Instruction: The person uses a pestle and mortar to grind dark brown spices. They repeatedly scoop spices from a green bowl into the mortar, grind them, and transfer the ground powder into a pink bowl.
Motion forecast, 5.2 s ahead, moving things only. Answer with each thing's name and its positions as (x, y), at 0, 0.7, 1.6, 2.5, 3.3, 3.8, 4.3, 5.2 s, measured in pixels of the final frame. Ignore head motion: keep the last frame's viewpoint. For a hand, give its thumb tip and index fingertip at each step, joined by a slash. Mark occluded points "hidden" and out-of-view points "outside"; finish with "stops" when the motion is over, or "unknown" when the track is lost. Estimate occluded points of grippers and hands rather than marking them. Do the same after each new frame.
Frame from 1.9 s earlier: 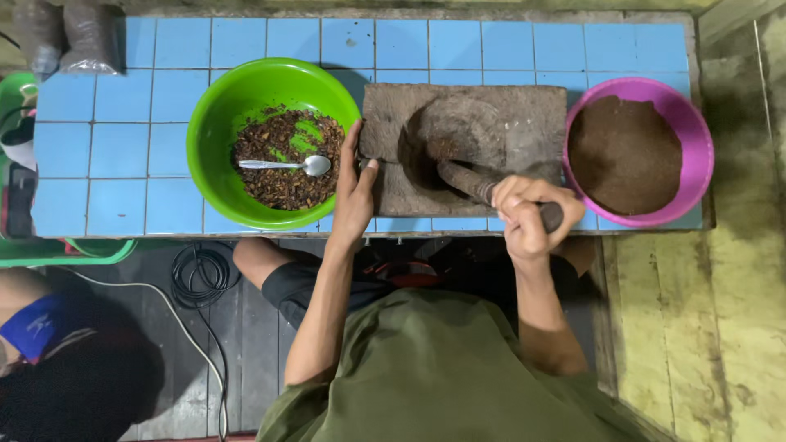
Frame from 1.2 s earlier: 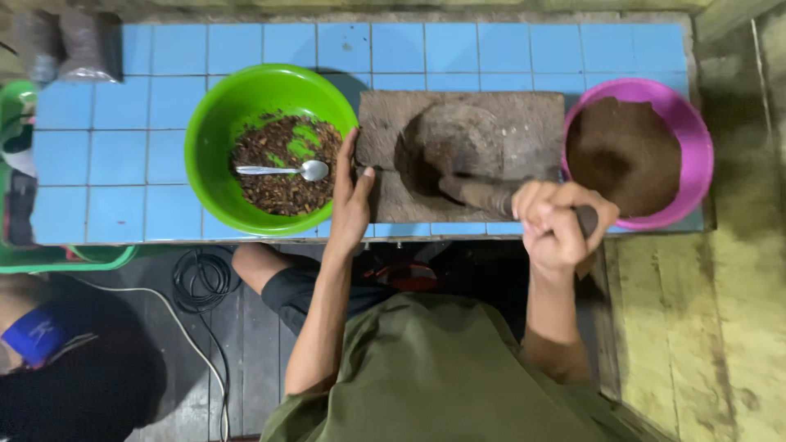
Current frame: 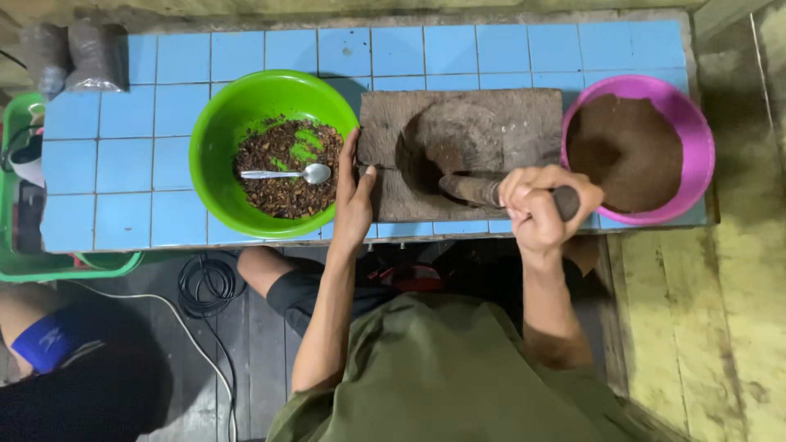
wooden pestle with dark handle: (494, 193) (510, 173) (500, 188) (488, 174) (496, 187) (486, 186) (481, 190) (524, 183)
right hand: (512, 193)/(524, 215) (554, 177)/(552, 196) (531, 190)/(539, 210) (507, 172)/(511, 194) (516, 184)/(529, 209) (498, 187)/(505, 210) (495, 196)/(501, 215) (559, 185)/(561, 204)

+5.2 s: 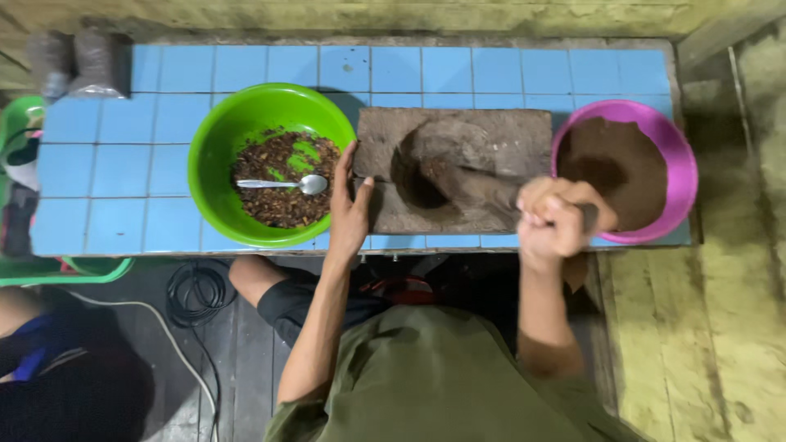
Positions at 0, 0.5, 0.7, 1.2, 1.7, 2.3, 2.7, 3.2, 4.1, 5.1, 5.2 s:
wooden pestle with dark handle: (513, 196) (509, 206) (488, 203) (489, 194) (463, 175) (474, 195) (522, 205) (513, 188) stops
metal spoon: (285, 184) (285, 184) (285, 184) (285, 184) (285, 184) (285, 184) (286, 187) (287, 187) (283, 190) (353, 163) (383, 170)
left hand: (368, 181)/(352, 142) (367, 180)/(352, 142) (368, 179)/(352, 141) (371, 179)/(354, 140) (369, 180)/(354, 141) (370, 182)/(356, 147) (259, 195)/(262, 173) (246, 185)/(255, 184) (268, 193)/(262, 191) (353, 159)/(349, 155) (386, 158)/(381, 158)
right hand: (546, 199)/(549, 217) (575, 198)/(579, 219) (524, 203)/(532, 226) (520, 182)/(527, 203) (478, 164)/(490, 186) (500, 187)/(510, 208) (608, 205)/(594, 220) (607, 176)/(599, 196) (604, 167)/(600, 185) stops

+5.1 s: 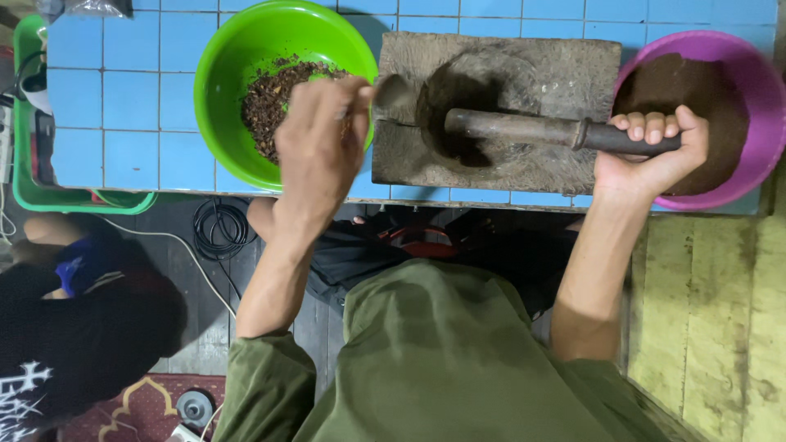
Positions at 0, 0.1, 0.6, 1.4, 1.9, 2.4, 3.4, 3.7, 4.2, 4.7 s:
wooden pestle with dark handle: (560, 131) (560, 131) (562, 132) (585, 130) (601, 139) stops
metal spoon: (366, 101) (403, 111) (422, 108) (450, 103) (465, 107) (462, 127) hidden hidden hidden (461, 127)
left hand: (366, 95)/(361, 91) (407, 95)/(400, 95) (429, 126)/(432, 124) (445, 109)/(449, 99) (465, 107)/(465, 101) (454, 125)/(462, 116) (452, 119)/(444, 120) (457, 125)/(458, 116) (457, 134)/(462, 126) (456, 126)/(458, 123)
right hand: (680, 113)/(671, 137) (682, 114)/(671, 138) (683, 113)/(672, 139) (694, 135)/(686, 158) (735, 143)/(726, 169) (740, 137)/(730, 163) (745, 129)/(731, 156) stops

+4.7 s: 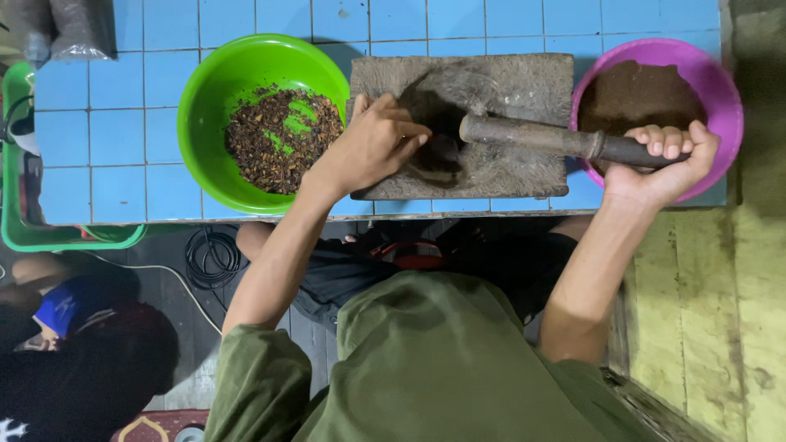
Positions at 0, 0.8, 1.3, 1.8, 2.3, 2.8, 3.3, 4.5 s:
metal spoon: (432, 141) (431, 122) (430, 110) (413, 108) (420, 121) (426, 134) (435, 141) (423, 146)
left hand: (427, 140)/(430, 138) (425, 140)/(411, 158) (428, 115)/(427, 102) (404, 117)/(395, 115) (421, 123)/(410, 135) (420, 135)/(409, 144) (432, 155)/(417, 160) (420, 152)/(418, 146)

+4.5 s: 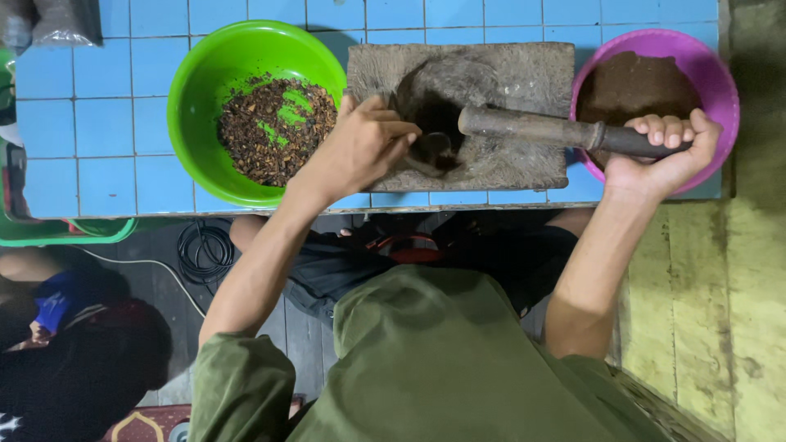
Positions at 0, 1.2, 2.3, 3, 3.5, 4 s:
left hand: (418, 143)/(416, 137) (427, 144)/(409, 163) (426, 140)/(414, 153) (417, 102)/(413, 91) (424, 112)/(424, 97) (431, 144)/(429, 141)

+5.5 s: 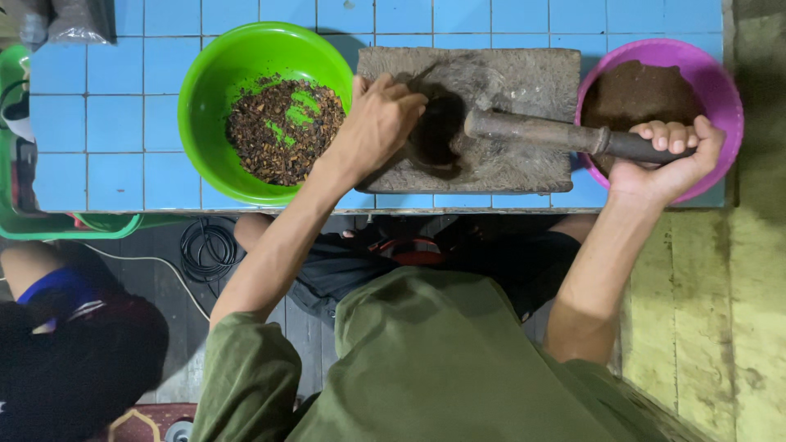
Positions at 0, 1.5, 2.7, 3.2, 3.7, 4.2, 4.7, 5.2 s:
wooden pestle with dark handle: (577, 139) (577, 139) (570, 156) (563, 152) (521, 165) (522, 163) (503, 161) (466, 163)
metal spoon: hidden hidden (374, 130) (268, 149) (276, 157) stops
left hand: (422, 113)/(419, 105) (423, 139)/(416, 140) (359, 126)/(367, 123) (250, 151)/(258, 151) (274, 163)/(267, 161) (381, 138)/(347, 93) (361, 130)/(354, 93) (381, 135)/(349, 91)
right hand: (699, 122)/(692, 146) (696, 122)/(692, 147) (696, 158)/(676, 188) (691, 149)/(666, 180) (591, 156)/(596, 186) (583, 154)/(592, 181) (559, 159)/(565, 180) (487, 164)/(505, 159)

